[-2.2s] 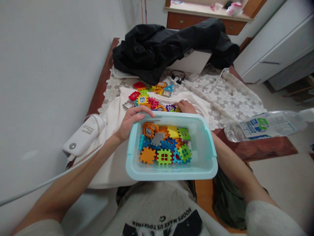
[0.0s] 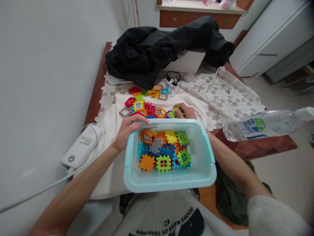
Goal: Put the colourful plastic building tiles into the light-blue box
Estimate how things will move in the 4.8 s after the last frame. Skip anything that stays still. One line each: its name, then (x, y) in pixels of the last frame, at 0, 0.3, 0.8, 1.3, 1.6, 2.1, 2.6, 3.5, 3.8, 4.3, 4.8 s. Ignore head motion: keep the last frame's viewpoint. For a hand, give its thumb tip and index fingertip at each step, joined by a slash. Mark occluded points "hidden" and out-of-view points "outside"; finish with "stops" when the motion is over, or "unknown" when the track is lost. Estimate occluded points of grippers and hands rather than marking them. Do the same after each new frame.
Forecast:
bunch of green and blue tiles: (175, 113) (178, 112) (182, 114) (183, 113) (186, 112) (183, 113) (195, 107) hidden hidden hidden hidden
right hand: (174, 111)/(171, 109) (178, 107)/(179, 112) (182, 110)/(187, 118) (184, 109)/(191, 117) (189, 104)/(193, 115) (183, 108)/(190, 116) (196, 96)/(195, 108) (211, 113)/(198, 111) (192, 132)/(187, 120) (188, 129)/(182, 123) (186, 124)/(181, 118)

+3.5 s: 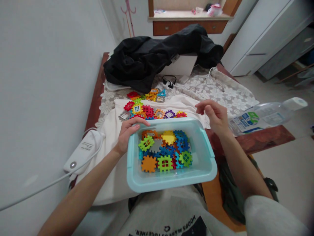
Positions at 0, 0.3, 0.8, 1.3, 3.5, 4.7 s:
right hand: (205, 109)/(194, 109) (190, 131)/(185, 119) (187, 128)/(180, 122) (185, 123)/(179, 119) unknown

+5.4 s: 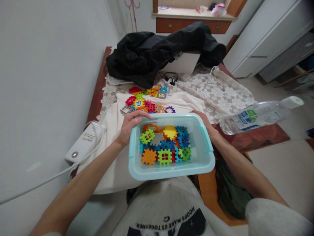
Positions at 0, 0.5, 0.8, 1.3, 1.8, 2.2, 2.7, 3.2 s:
bunch of orange, yellow and red tiles: hidden (208, 111) (169, 131) hidden hidden hidden hidden hidden
bunch of purple and orange tiles: (165, 109) (165, 109) (165, 109) (163, 111) (163, 111) (170, 107) (180, 99) (177, 127)
right hand: (187, 120)/(192, 124) (206, 99)/(201, 110) (198, 132)/(170, 131) (159, 116)/(154, 106) (159, 117)/(155, 111) (163, 107)/(167, 109) (181, 87)/(181, 93) (196, 102)/(181, 105)

